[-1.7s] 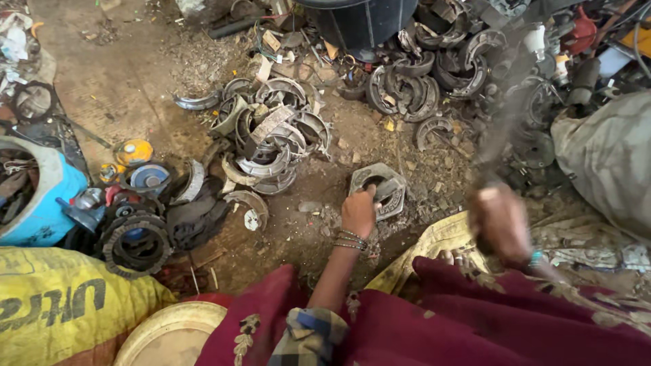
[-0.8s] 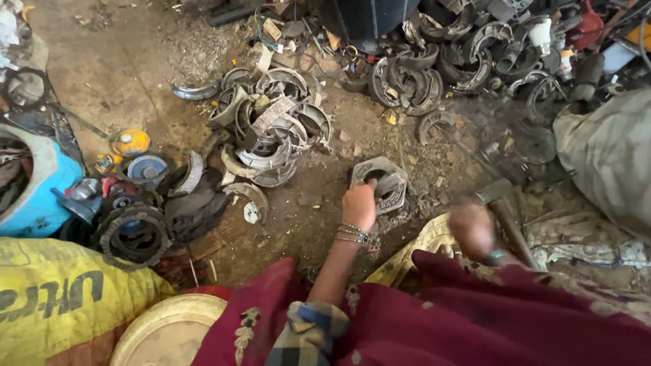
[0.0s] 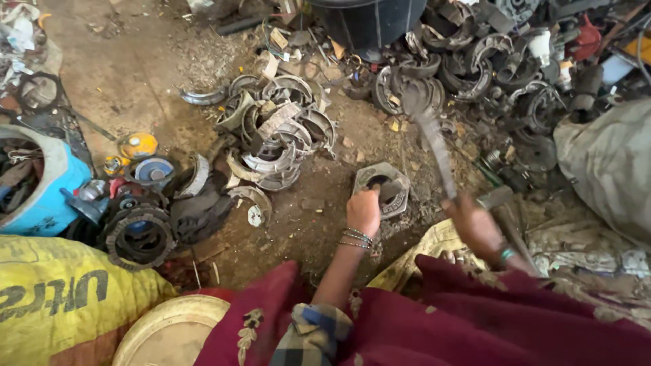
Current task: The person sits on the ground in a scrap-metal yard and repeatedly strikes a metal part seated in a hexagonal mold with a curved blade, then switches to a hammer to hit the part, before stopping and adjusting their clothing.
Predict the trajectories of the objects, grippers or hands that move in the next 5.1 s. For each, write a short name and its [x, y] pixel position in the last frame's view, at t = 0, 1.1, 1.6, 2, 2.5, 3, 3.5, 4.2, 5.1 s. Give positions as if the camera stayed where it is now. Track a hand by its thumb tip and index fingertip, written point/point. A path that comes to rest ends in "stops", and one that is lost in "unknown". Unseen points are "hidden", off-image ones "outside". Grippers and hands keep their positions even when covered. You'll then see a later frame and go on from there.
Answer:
curved metal blade: [435, 147] [424, 172] [454, 156] [595, 141] [487, 124] [441, 165] [406, 190] [424, 183] [568, 127]
right hand: [450, 208]/[453, 208] [446, 213]/[450, 202] [458, 212]/[459, 202] [528, 187]/[507, 194] [488, 180]/[475, 197] [450, 205]/[457, 204] [427, 222]/[435, 215] [436, 214]/[443, 212] [501, 182]/[490, 190]

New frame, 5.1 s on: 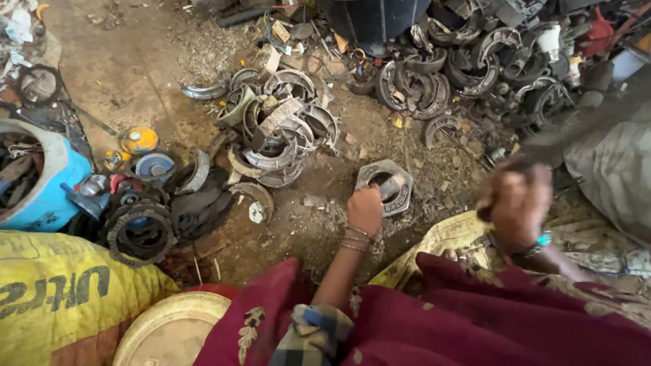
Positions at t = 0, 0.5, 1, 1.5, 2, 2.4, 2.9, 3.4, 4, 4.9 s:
curved metal blade: [580, 124] [463, 120] [423, 151] [419, 186] [427, 188] [426, 191] [428, 192] [429, 191] [429, 192] [551, 146]
curved metal brake shoe: [389, 188] [390, 187] [388, 185] [384, 183] [378, 185] [376, 181] [350, 170] [360, 170] [360, 163] [366, 167]
left hand: [375, 195]/[375, 198] [375, 192]/[376, 195] [375, 188]/[374, 192] [367, 194]/[368, 195] [376, 198]/[360, 174] [380, 191]/[368, 180] [350, 168]/[337, 158] [351, 163]/[351, 164] [350, 165]/[351, 167] [359, 167]/[357, 173]
right hand: [509, 180]/[497, 189] [459, 186]/[473, 178] [442, 201]/[451, 201] [447, 208]/[458, 202] [435, 234]/[445, 227] [434, 235]/[443, 226] [436, 235]/[444, 231] [436, 234]/[444, 228] [435, 236]/[444, 227] [453, 208]/[452, 203]

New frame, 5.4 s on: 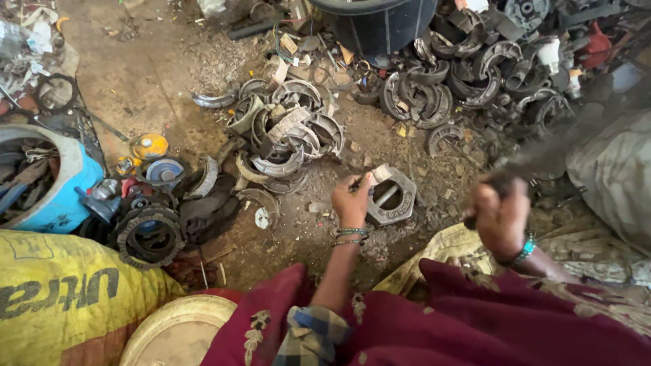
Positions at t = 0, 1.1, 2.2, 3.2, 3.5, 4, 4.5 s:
curved metal blade: [565, 140] [417, 183] [417, 231] hidden hidden hidden hidden
curved metal brake shoe: [374, 177] [368, 173] [365, 234] stops
left hand: [369, 175]/[365, 180] [358, 171]/[350, 175] outside outside outside outside outside
right hand: [477, 194]/[473, 194] [440, 237]/[444, 225] unknown

